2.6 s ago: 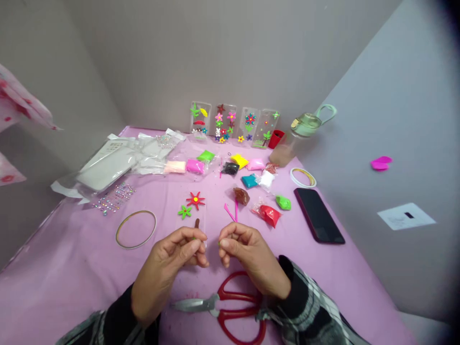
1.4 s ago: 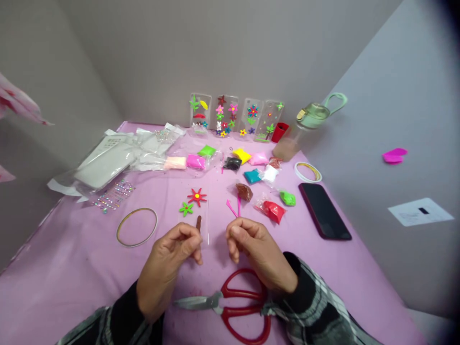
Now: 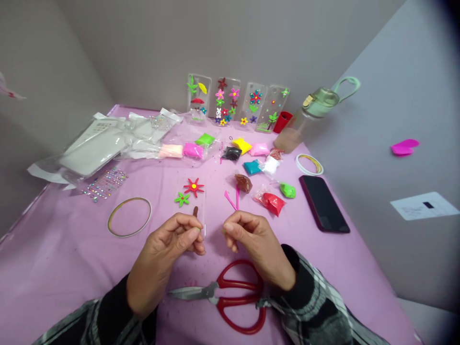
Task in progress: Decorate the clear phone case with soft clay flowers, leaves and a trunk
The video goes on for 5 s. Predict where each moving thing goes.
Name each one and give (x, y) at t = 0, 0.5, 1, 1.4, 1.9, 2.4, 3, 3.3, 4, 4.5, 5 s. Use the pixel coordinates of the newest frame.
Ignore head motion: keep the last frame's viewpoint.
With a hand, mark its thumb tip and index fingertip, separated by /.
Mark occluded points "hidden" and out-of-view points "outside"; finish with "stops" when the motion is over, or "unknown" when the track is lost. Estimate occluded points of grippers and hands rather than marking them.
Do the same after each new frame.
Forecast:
green clay leaf: (225, 227) (222, 227) (200, 214) (192, 228) (192, 233) stops
green clay leaf: (195, 236) (193, 246) (192, 257) (180, 246) (166, 233) (167, 235) hidden hidden hidden hidden hidden
left hand: (199, 227)/(200, 231) (189, 226)/(191, 232) (194, 254)/(200, 263) (184, 232)/(181, 237) (186, 234)/(190, 241) (186, 235)/(188, 243) (183, 236)/(189, 234) stops
right hand: (222, 222)/(225, 234) (219, 218)/(222, 233) (199, 214)/(201, 219) (188, 231)/(189, 227) (185, 237)/(190, 234) (185, 236)/(190, 238) (185, 234)/(190, 237) (185, 237)/(189, 240) (190, 232)/(191, 234) (194, 235)/(191, 232) (196, 236)/(192, 234)

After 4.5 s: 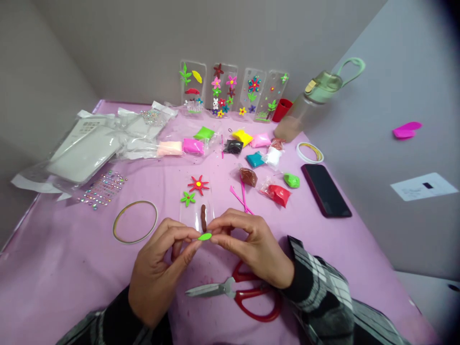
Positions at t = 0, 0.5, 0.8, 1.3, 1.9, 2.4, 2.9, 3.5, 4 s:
right hand: (209, 237)/(206, 235) (211, 238)/(207, 236) (210, 238)/(205, 237) (211, 241)/(205, 236) (210, 240)/(208, 240) (205, 246)/(206, 232) (204, 244)/(203, 229) (209, 235)/(207, 223) (209, 236)/(207, 221)

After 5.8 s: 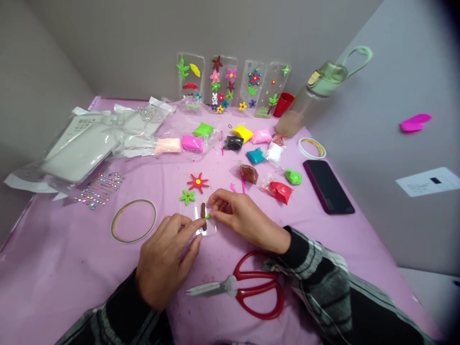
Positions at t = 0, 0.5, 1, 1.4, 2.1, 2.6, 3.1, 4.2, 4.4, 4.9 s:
green clay leaf: hidden hidden hidden hidden hidden (196, 233) (192, 234) (197, 244) (198, 236) (201, 238)
left hand: (197, 234)/(206, 222) (199, 234)/(208, 220) (198, 234)/(208, 221) (200, 236)/(208, 221) (177, 216)/(180, 212) (197, 234)/(201, 226) (196, 232)/(194, 235) (192, 233)/(192, 250) (195, 234)/(199, 236) (197, 233)/(199, 236)
right hand: (211, 214)/(208, 210) (213, 213)/(210, 208) (209, 212)/(210, 205) (211, 211)/(213, 203) (213, 207)/(215, 202) (210, 236)/(205, 239) (211, 234)/(204, 239) (201, 250)/(197, 250) (205, 241)/(200, 242) (205, 242)/(198, 241)

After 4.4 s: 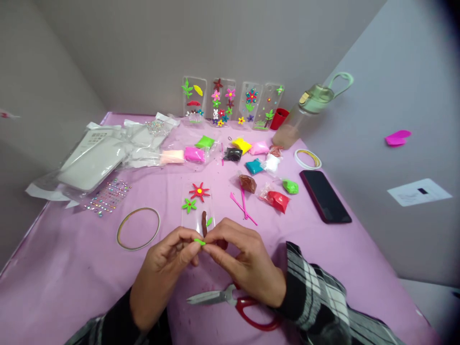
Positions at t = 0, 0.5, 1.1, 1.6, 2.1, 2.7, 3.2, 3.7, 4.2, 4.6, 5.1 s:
left hand: (197, 241)/(200, 243) (199, 240)/(200, 243) (200, 239)/(199, 248) (199, 240)/(199, 245) (198, 238)/(200, 241) (196, 242)/(201, 239) (198, 244)/(205, 237) (197, 243)/(199, 231) (198, 245)/(206, 242) (197, 241)/(199, 237) (198, 240)/(204, 238)
right hand: (206, 247)/(202, 248) (206, 248)/(199, 247) (206, 247)/(200, 245) (206, 244)/(204, 248) (205, 240)/(204, 245) (206, 239)/(204, 245) (206, 236)/(204, 245) (206, 238)/(205, 244) (203, 241)/(204, 246) (208, 234)/(206, 245) (202, 242)/(203, 240)

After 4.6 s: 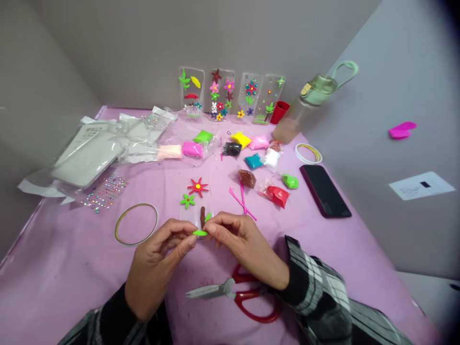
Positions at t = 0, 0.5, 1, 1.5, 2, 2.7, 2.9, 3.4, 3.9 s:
green clay leaf: (200, 233) (197, 235) (199, 234) (200, 233) (199, 232) (199, 219) stops
left hand: (195, 237)/(197, 232) (196, 236)/(202, 233) (197, 238)/(194, 223) (194, 234)/(194, 234) (197, 233)/(196, 228) (198, 219)/(202, 215) (197, 219)/(201, 214) (197, 218)/(200, 207) (195, 218)/(199, 214)
right hand: (206, 229)/(204, 241) (200, 238)/(201, 236) (205, 236)/(202, 236) (206, 235)/(203, 236) (205, 237)/(202, 233) (225, 210)/(222, 213) (226, 210)/(222, 214) stops

